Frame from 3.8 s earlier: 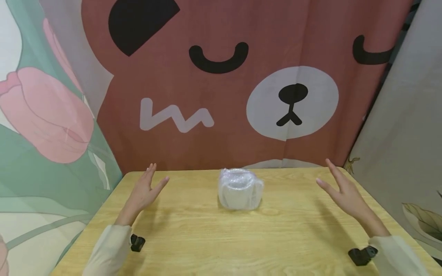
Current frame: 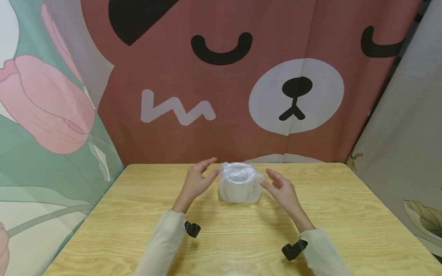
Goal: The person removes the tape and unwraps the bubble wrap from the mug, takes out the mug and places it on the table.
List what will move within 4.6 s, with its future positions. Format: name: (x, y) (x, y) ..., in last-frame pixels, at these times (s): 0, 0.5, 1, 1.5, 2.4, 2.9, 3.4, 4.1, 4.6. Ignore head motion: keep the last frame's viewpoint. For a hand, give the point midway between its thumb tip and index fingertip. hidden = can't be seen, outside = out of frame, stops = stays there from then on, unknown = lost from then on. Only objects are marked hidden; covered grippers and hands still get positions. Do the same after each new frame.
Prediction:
left hand: (220, 165) (227, 165) (234, 164) (239, 164) (242, 166) stops
right hand: (265, 176) (262, 176) (261, 175) (259, 175) (256, 175) stops

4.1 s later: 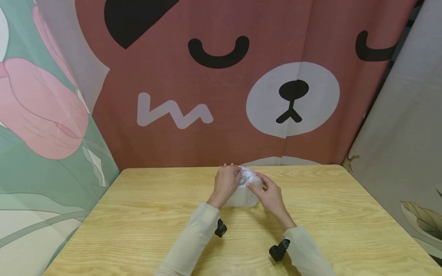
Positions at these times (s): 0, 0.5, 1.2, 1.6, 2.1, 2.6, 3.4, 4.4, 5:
left hand: (243, 171) (243, 170) (243, 169) (243, 169) (242, 168) (242, 168) (241, 165) (240, 164) (237, 162)

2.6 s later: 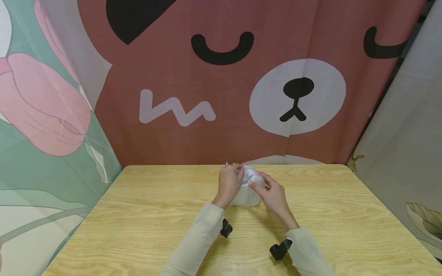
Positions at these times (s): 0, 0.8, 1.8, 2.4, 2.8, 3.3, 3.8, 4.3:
left hand: (245, 167) (244, 164) (243, 162) (240, 161) (238, 160) (236, 159) (233, 158) (230, 158)

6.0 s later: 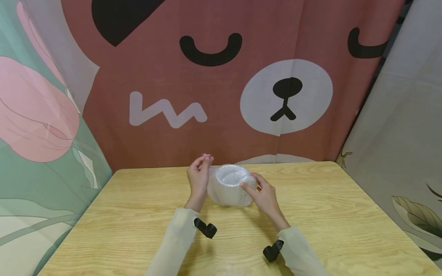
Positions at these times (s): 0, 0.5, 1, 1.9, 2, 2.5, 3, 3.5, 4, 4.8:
left hand: (211, 157) (207, 158) (202, 160) (197, 158) (196, 159) (196, 160) (193, 163) (191, 164) (187, 164) (183, 165)

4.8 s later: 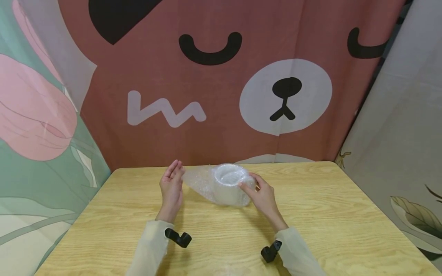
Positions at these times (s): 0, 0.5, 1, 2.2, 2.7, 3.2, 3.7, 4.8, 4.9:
left hand: (182, 164) (181, 168) (176, 170) (173, 176) (171, 179) (172, 177) (166, 177) (189, 165) (194, 165)
right hand: (246, 179) (246, 179) (246, 180) (246, 180) (245, 180) (246, 180) (246, 179) (252, 169) (251, 168)

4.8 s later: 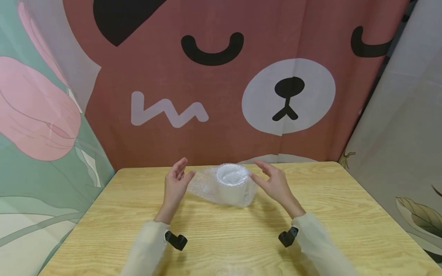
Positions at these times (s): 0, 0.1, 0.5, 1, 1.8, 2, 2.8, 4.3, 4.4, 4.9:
left hand: (191, 165) (196, 165) (215, 171) (224, 174) (228, 177) stops
right hand: (254, 169) (253, 168) (249, 169) (245, 170) (245, 174) (244, 175) (243, 175) (245, 169) (245, 169) (244, 173)

